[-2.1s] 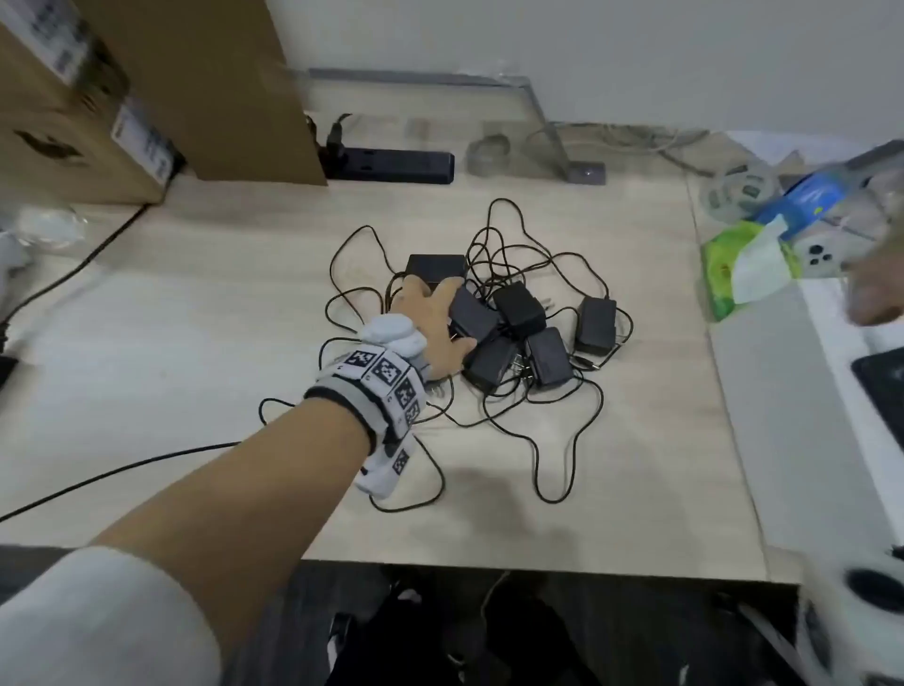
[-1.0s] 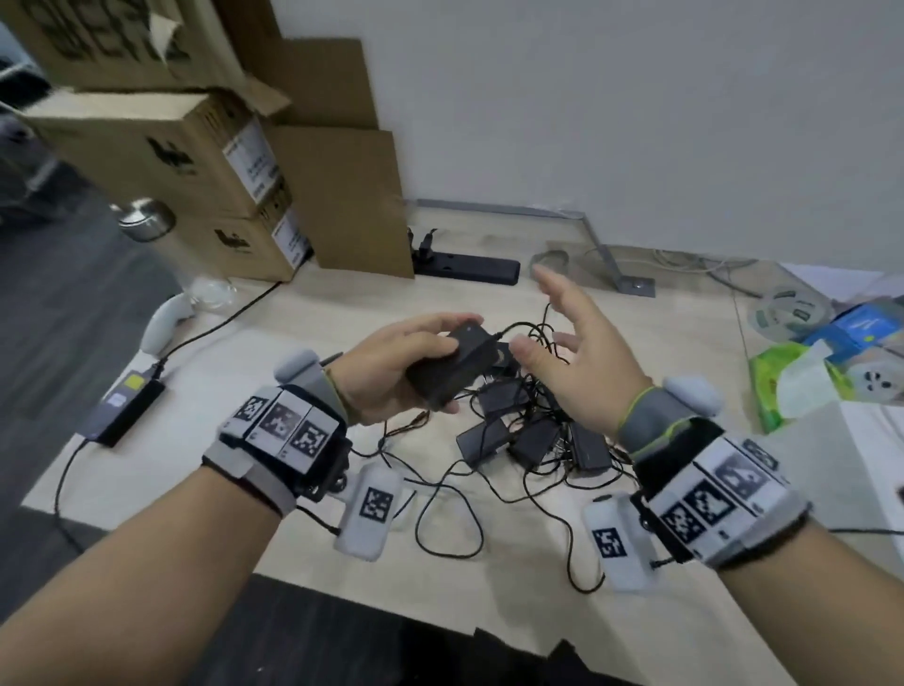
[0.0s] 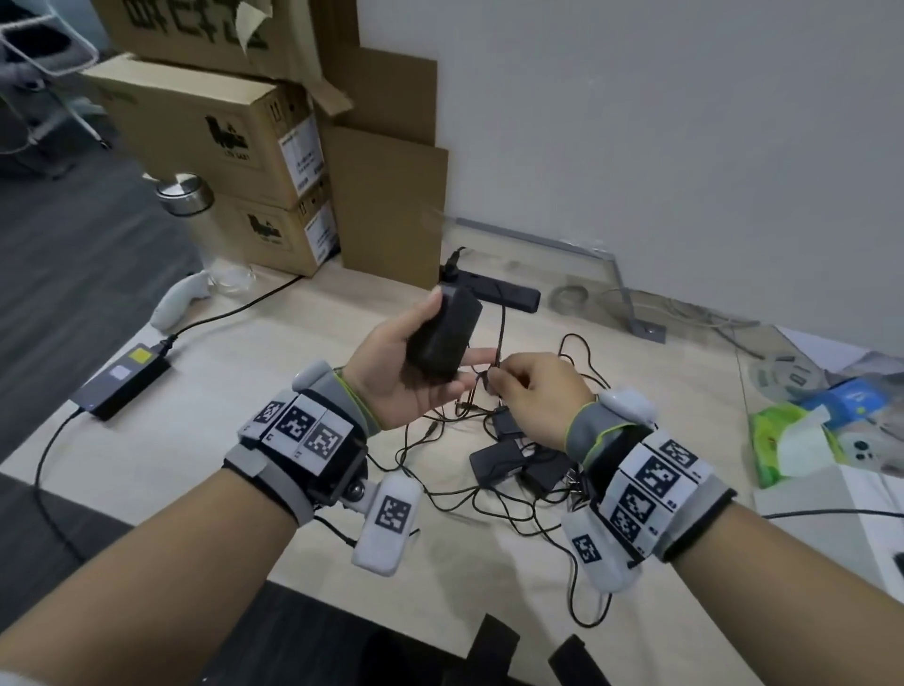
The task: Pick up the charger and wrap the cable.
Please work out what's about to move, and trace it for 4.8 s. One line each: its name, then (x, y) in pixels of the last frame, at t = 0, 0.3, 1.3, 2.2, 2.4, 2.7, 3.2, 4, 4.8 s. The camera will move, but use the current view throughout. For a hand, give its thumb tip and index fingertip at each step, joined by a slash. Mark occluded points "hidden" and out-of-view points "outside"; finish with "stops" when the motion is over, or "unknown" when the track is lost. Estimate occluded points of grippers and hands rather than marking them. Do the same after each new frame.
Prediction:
black charger with cable: (445, 331) (449, 333) (491, 394) (488, 333) (443, 270) (466, 331) (486, 357) (431, 255) (462, 268)
left hand: (441, 292)/(478, 322) (449, 322)/(470, 333) (489, 413)/(504, 349) (477, 354)/(477, 320) (438, 283)/(417, 268) (460, 342)/(471, 308) (471, 374)/(489, 332) (421, 265)/(422, 254) (452, 277)/(439, 265)
right hand: (491, 367)/(492, 393) (466, 377)/(486, 411) (498, 366)/(521, 359) (522, 355)/(517, 381) (493, 364)/(489, 396) (492, 329)/(512, 345) (514, 329)/(514, 339) (536, 344)/(509, 335) (458, 352)/(473, 346)

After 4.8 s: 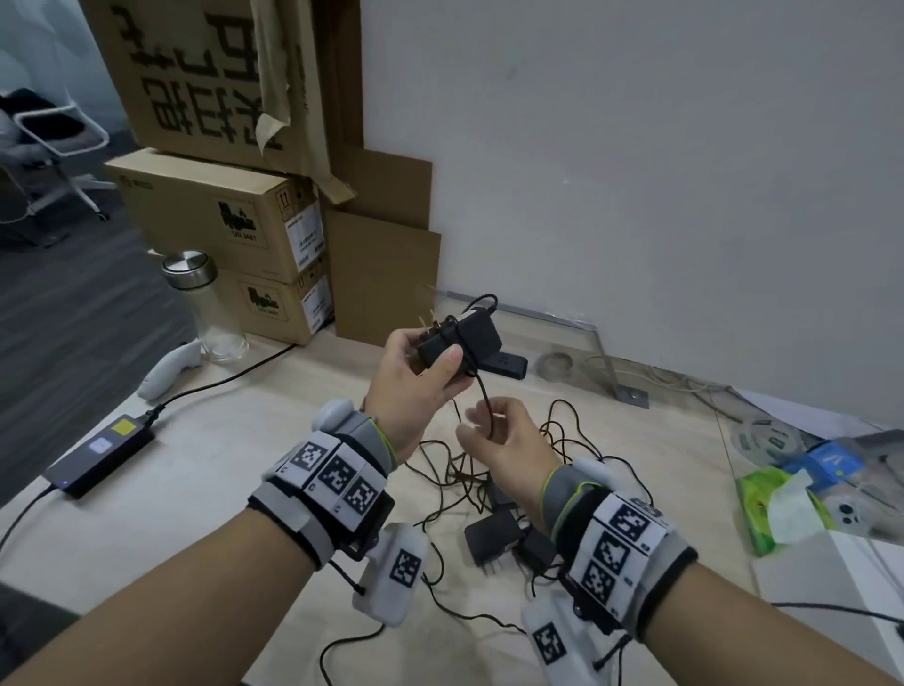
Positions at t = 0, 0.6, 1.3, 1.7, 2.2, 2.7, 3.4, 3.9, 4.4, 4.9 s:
black charger with cable: (460, 342) (464, 434) (475, 364) (474, 455) (482, 389) (490, 404) (481, 383) (489, 392) (496, 393) (507, 389)
left hand: (451, 351)/(438, 339) (460, 455)/(476, 421) (466, 380)/(454, 357) (461, 461)/(479, 429) (480, 418)/(476, 387) (490, 443)/(490, 379) (490, 409)/(492, 380) (494, 404)/(499, 387) (507, 412)/(494, 390) (515, 410)/(501, 385)
right hand: (457, 422)/(471, 415) (498, 388)/(503, 395) (491, 429)/(474, 440) (493, 421)/(514, 437) (507, 407)/(511, 428) (515, 419)/(500, 427) (523, 386)/(528, 377) (526, 376)/(526, 385) (529, 388)/(527, 380) (534, 378)/(535, 385)

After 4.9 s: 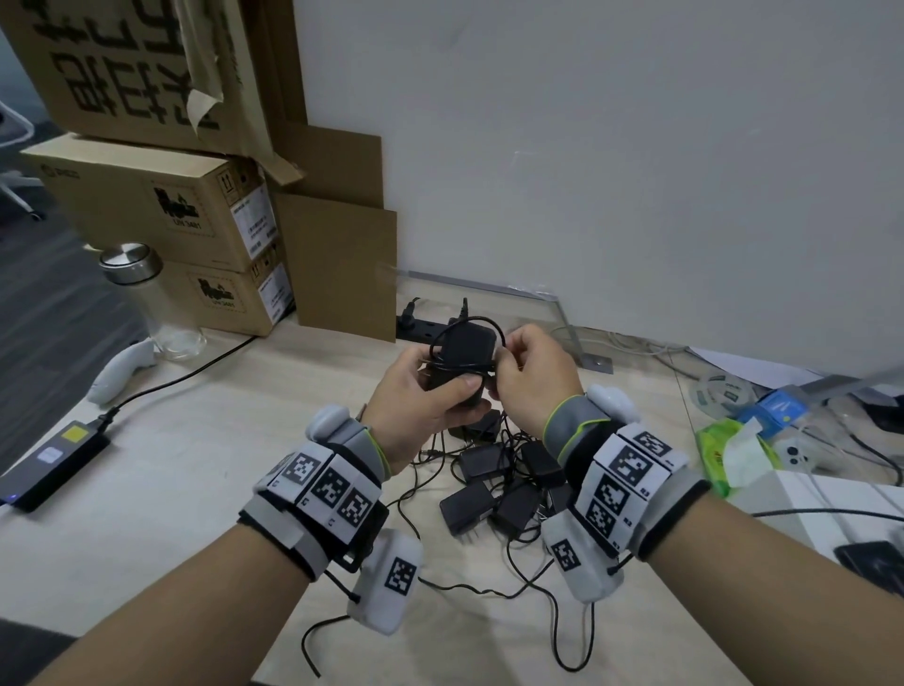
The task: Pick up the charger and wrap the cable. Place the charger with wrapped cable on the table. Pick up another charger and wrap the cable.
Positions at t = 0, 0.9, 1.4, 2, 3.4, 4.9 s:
black charger with cable: (463, 359) (464, 352) (428, 324) (366, 386) (335, 481) (335, 481)
black charger with cable: (466, 508) (466, 508) (466, 508) (466, 508) (466, 508) (416, 381)
left hand: (473, 380)/(459, 357) (478, 382)/(462, 346) (441, 347)/(426, 316) (378, 405)/(363, 388) (410, 456)/(401, 431) (409, 372)/(422, 379)
right hand: (492, 347)/(493, 354) (490, 345)/(488, 343) (495, 345)/(486, 355) (455, 397)/(456, 401) (497, 442)/(498, 431) (545, 328)/(541, 351)

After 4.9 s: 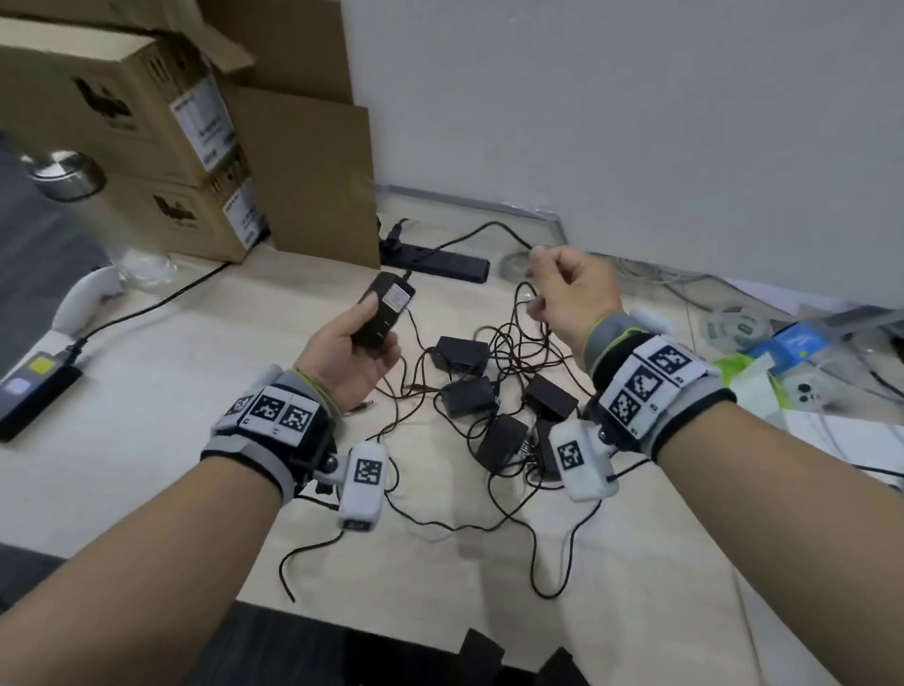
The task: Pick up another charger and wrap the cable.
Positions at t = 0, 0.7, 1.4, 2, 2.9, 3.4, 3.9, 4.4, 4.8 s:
black charger with cable: (383, 310) (435, 241) (212, 197) (184, 202) (384, 185) (427, 159) (419, 197) (447, 269) (464, 251)
left hand: (375, 299)/(390, 308) (449, 206)/(470, 228) (217, 167)/(195, 186) (202, 171)/(175, 197) (385, 143)/(423, 183) (438, 161)/(455, 154) (429, 223)/(417, 191) (440, 282)/(467, 253) (456, 259)/(495, 235)
right hand: (532, 248)/(526, 275) (461, 310)/(476, 343) (549, 300)/(542, 318) (654, 306)/(634, 324) (497, 287)/(498, 320) (460, 234)/(459, 245) (454, 243)/(467, 261) (498, 175)/(526, 193) (500, 195)/(518, 218)

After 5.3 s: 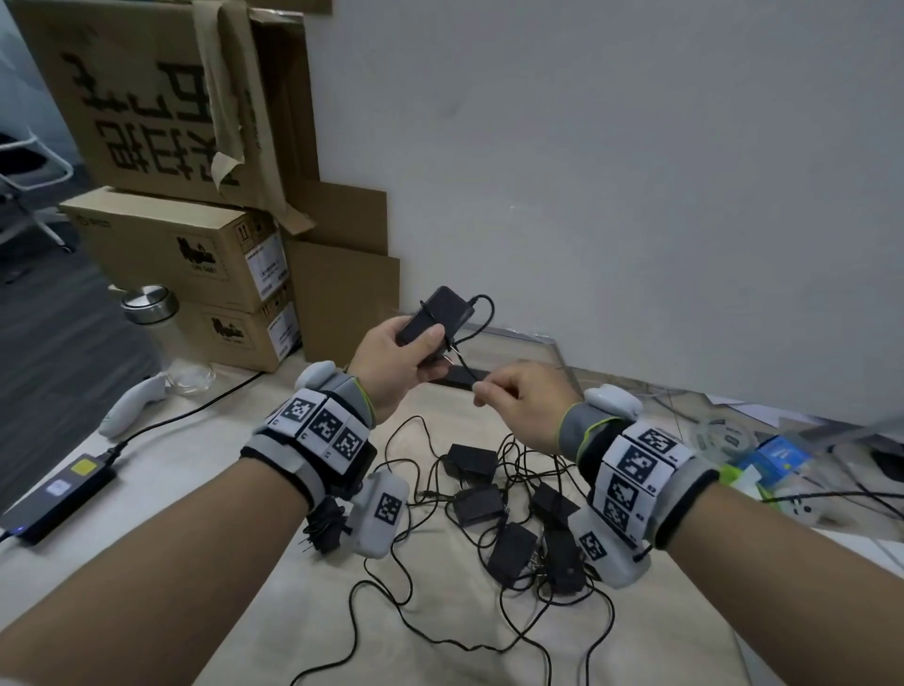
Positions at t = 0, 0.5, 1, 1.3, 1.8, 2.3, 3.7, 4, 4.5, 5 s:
black charger with cable: (434, 322) (459, 390) (478, 356) (443, 318) (414, 342) (459, 405) (470, 372) (458, 369) (438, 365) (447, 355)
left hand: (437, 328)/(438, 326) (451, 398)/(468, 364) (464, 376)/(479, 347) (437, 334)/(432, 315) (409, 356)/(407, 329) (438, 415)/(461, 388) (464, 392)/(474, 358) (450, 383)/(446, 342) (432, 385)/(440, 345) (451, 375)/(443, 337)
right hand: (474, 382)/(475, 403) (463, 375)/(482, 378) (480, 372)/(486, 386) (459, 408)/(473, 439) (486, 377)/(486, 411) (493, 360)/(498, 378) (488, 368)/(482, 371) (478, 396)/(474, 397) (484, 379)/(487, 390) (456, 374)/(464, 367)

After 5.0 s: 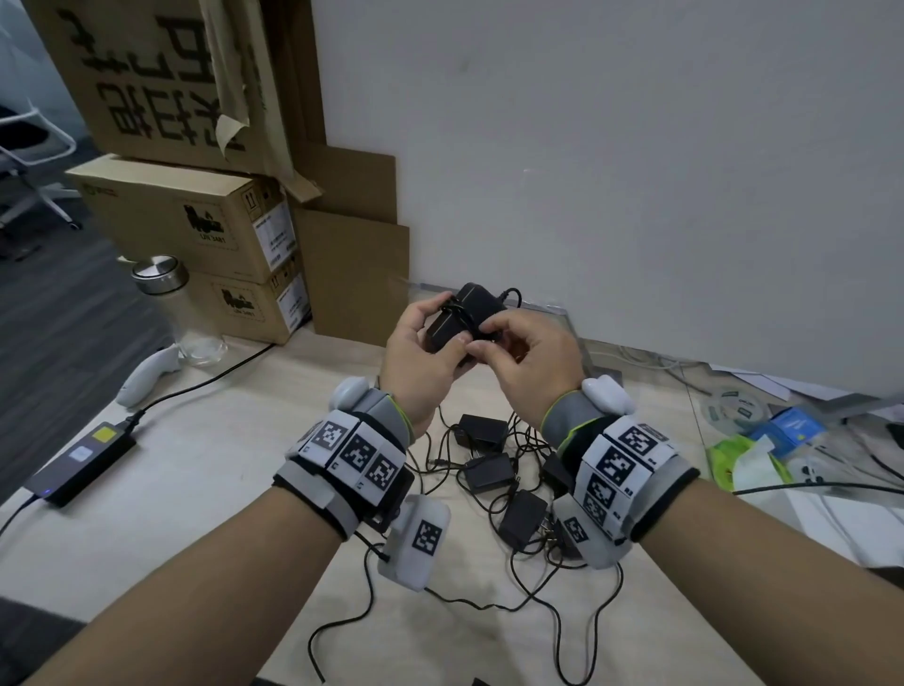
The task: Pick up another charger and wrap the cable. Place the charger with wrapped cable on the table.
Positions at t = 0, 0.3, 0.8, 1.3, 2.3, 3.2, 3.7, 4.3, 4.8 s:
black charger with cable: (462, 318) (468, 320) (477, 325) (449, 323) (414, 354) (286, 494) (277, 502) (277, 510) hidden
left hand: (466, 339)/(457, 301) (482, 340)/(461, 307) (499, 345)/(461, 313) (471, 344)/(443, 321) (415, 370)/(414, 355) (284, 503)/(290, 494) (274, 513)/(268, 506) (281, 518)/(259, 516) (309, 485)/(266, 468)
right hand: (472, 337)/(479, 331) (494, 326)/(493, 331) (513, 330)/(503, 320) (488, 325)/(473, 330) (470, 385)/(464, 382) (417, 492)/(422, 491) (416, 506)/(423, 505) (424, 515)/(430, 515) (460, 516)/(467, 518)

